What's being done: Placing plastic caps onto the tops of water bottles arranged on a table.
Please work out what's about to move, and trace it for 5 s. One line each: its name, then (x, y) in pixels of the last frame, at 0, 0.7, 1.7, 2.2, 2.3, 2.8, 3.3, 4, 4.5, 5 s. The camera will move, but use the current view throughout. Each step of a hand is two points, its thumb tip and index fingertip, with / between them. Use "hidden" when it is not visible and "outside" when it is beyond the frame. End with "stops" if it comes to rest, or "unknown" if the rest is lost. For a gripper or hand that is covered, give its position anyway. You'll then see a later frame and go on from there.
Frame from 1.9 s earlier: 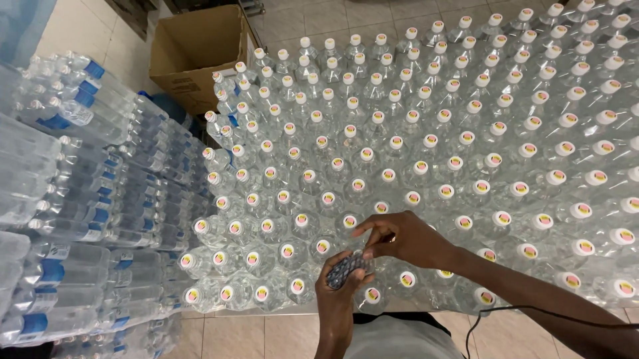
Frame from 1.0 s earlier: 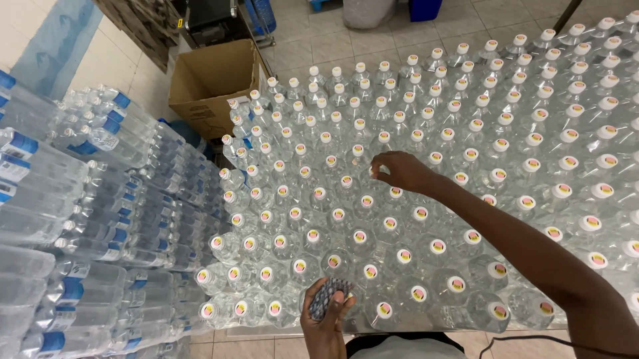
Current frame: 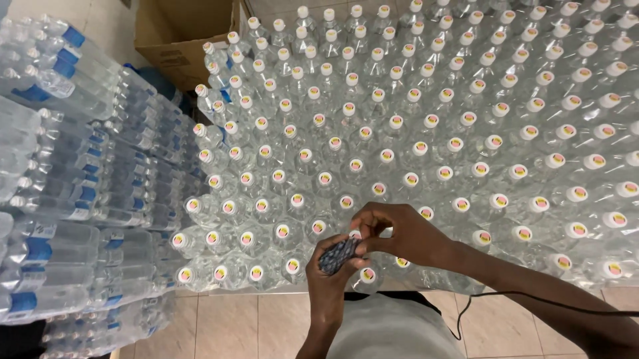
bundle of clear plastic cap seals: (336, 255) (327, 256) (326, 258) (325, 259) (325, 259) (324, 262) (322, 265) (330, 265) (318, 279) (315, 284)
clear plastic cap seal: (354, 239) (382, 143) (384, 143) (387, 155) (386, 155) (385, 155) (387, 154) hidden hidden hidden
clear plastic cap seal: hidden hidden hidden hidden hidden hidden hidden (351, 248) (377, 207) (413, 176)
left hand: (364, 257)/(348, 238) (339, 253)/(333, 239) (339, 255)/(331, 240) (338, 256)/(332, 243) (338, 257)/(333, 242) (338, 260)/(332, 245) (334, 264)/(330, 249) (350, 266)/(342, 248) (333, 282)/(327, 265) (329, 285)/(323, 270)
right hand: (356, 247)/(353, 230) (384, 139)/(379, 138) (390, 138)/(382, 135) (385, 158)/(384, 153) (386, 157)/(384, 152) (390, 164)/(381, 153) (390, 165)/(375, 148) (349, 260)/(344, 241) (383, 214)/(379, 200) (413, 176)/(408, 173)

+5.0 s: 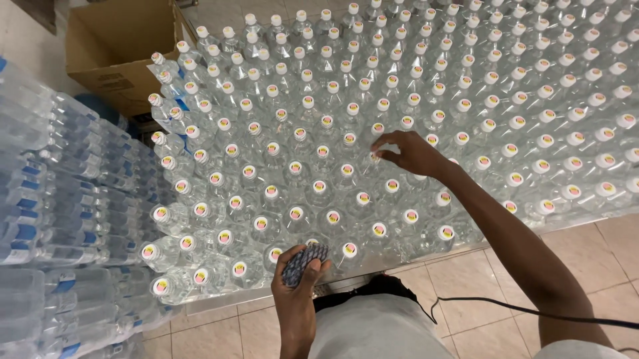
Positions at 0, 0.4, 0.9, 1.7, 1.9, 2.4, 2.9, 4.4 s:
bundle of clear plastic cap seals: (302, 263) (355, 247) (398, 246) (386, 243) (377, 248) (378, 246) (382, 246) (379, 262)
clear plastic cap seal: hidden hidden hidden hidden hidden hidden (398, 225) (414, 214)
left hand: (315, 260)/(307, 250) (369, 243)/(355, 234) (414, 239)/(395, 233) (400, 236)/(386, 229) (392, 240)/(378, 233) (392, 240)/(380, 231) (401, 241)/(384, 229) (396, 257)/(384, 248)
right hand: (376, 153)/(372, 152) (379, 163)/(380, 160) (394, 175)/(388, 164) (401, 170)/(394, 170) (392, 175)/(379, 174) (398, 189)/(389, 183) (405, 237)/(394, 217) (420, 223)/(419, 214)

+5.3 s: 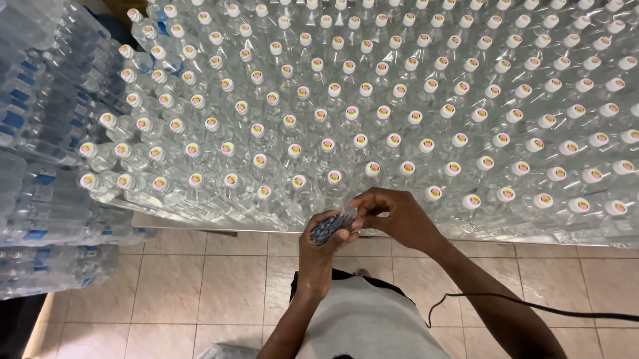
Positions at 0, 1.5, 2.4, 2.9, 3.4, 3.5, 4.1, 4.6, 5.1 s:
bundle of clear plastic cap seals: (329, 228) (330, 245) (320, 219) (342, 209) (346, 195) (345, 192) (324, 196) (327, 197) (341, 193)
clear plastic cap seal: (350, 214) (362, 198) (359, 196) hidden hidden hidden hidden hidden hidden
clear plastic cap seal: hidden hidden hidden (360, 197) (364, 180) (362, 179) (365, 159) (372, 167) hidden
left hand: (347, 230)/(339, 214) (344, 238)/(335, 229) (333, 216)/(331, 207) (361, 209)/(352, 196) (365, 190)/(356, 182) (362, 187)/(355, 182) (336, 189)/(330, 184) (340, 189)/(333, 184) (359, 189)/(349, 180)
right hand: (355, 221)/(351, 210) (364, 206)/(360, 192) (363, 207)/(355, 180) (364, 204)/(361, 189) (364, 191)/(359, 176) (368, 187)/(363, 174) (371, 157)/(360, 154) (378, 174)/(377, 173) (360, 185)/(357, 168)

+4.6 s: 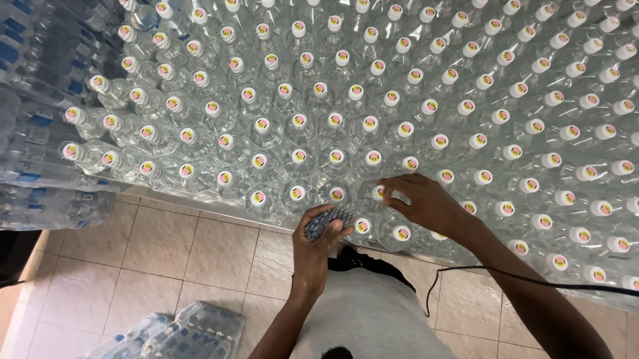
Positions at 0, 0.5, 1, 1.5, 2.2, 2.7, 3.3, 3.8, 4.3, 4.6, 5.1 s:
bundle of clear plastic cap seals: (324, 222) (340, 222) (328, 218) (318, 220) (325, 222) (332, 221) (312, 225) (310, 225) (315, 223) (328, 220) (321, 217)
clear plastic cap seal: hidden (361, 210) (375, 161) (374, 156) (373, 156) (373, 157) hidden hidden hidden hidden hidden
clear plastic cap seal: hidden hidden hidden hidden hidden (352, 208) (368, 111) (368, 121) (370, 121) hidden hidden
left hand: (340, 219)/(334, 208) (360, 223)/(353, 207) (342, 215)/(338, 202) (332, 217)/(327, 206) (341, 221)/(335, 208) (352, 221)/(344, 206) (328, 219)/(324, 209) (325, 220)/(320, 209) (335, 217)/(327, 208) (355, 221)/(342, 203) (338, 212)/(331, 202)
right hand: (385, 201)/(385, 200) (363, 221)/(363, 199) (383, 162)/(377, 145) (374, 169)/(373, 159) (375, 167)/(377, 159) (352, 218)/(352, 202) (374, 109)/(366, 101) (365, 129)/(376, 126) (370, 136)/(368, 117) (344, 216)/(342, 203) (351, 195)/(344, 190)

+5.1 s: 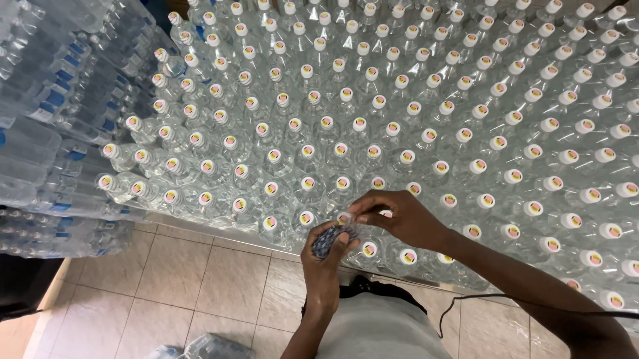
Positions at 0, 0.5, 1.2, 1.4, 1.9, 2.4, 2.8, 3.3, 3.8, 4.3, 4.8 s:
bundle of clear plastic cap seals: (329, 240) (311, 245) (295, 259) (299, 257) (300, 259) (294, 261) (298, 258) (299, 258) (300, 258) (300, 257) (309, 246)
clear plastic cap seal: (347, 217) (367, 140) (358, 119) (359, 121) hidden hidden hidden hidden hidden hidden hidden
clear plastic cap seal: hidden hidden hidden hidden hidden hidden (351, 100) (357, 120) (358, 110) (359, 122) (359, 121)
left hand: (345, 234)/(339, 225) (323, 238)/(317, 230) (305, 251)/(299, 243) (310, 248)/(304, 242) (312, 250)/(307, 241) (306, 253)/(301, 245) (308, 251)/(303, 242) (309, 252)/(305, 243) (311, 252)/(306, 242) (310, 250)/(307, 242) (326, 244)/(317, 231)
right hand: (357, 218)/(350, 213) (367, 144)/(366, 132) (359, 118)/(355, 110) (356, 126)/(362, 115) (332, 133)/(323, 130) (324, 142)/(305, 130) (351, 103)/(346, 93) (357, 116)/(355, 112) (359, 108)/(356, 105) (367, 127)/(366, 129) (368, 131)/(361, 122)

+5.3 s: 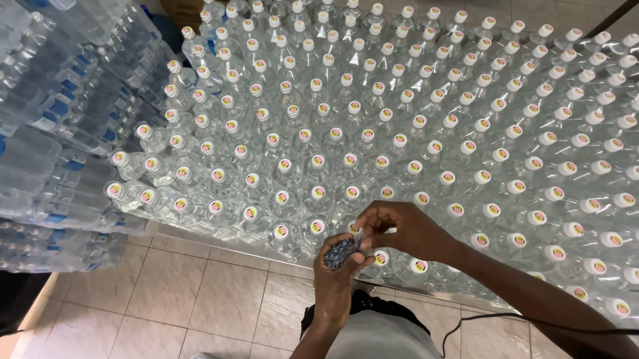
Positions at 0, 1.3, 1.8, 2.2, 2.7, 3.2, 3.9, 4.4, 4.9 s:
bundle of clear plastic cap seals: (339, 252) (303, 272) (295, 278) (295, 276) (301, 266) (319, 247) (296, 268) stops
clear plastic cap seal: (357, 237) (356, 100) (356, 105) (356, 107) (355, 108) hidden hidden hidden hidden
clear plastic cap seal: hidden hidden hidden hidden hidden (338, 229) (388, 102) (386, 117) (388, 116)
left hand: (361, 253)/(353, 238) (316, 262)/(306, 257) (306, 269)/(297, 264) (306, 266)/(297, 261) (314, 258)/(305, 250) (336, 241)/(325, 231) (311, 262)/(301, 251) stops
right hand: (361, 246)/(357, 231) (357, 96)/(356, 90) (352, 110)/(355, 102) (357, 112)/(359, 111) (359, 116)/(356, 104) (341, 240)/(335, 222) (390, 106)/(384, 91) (385, 125)/(384, 112) (384, 120)/(388, 118)

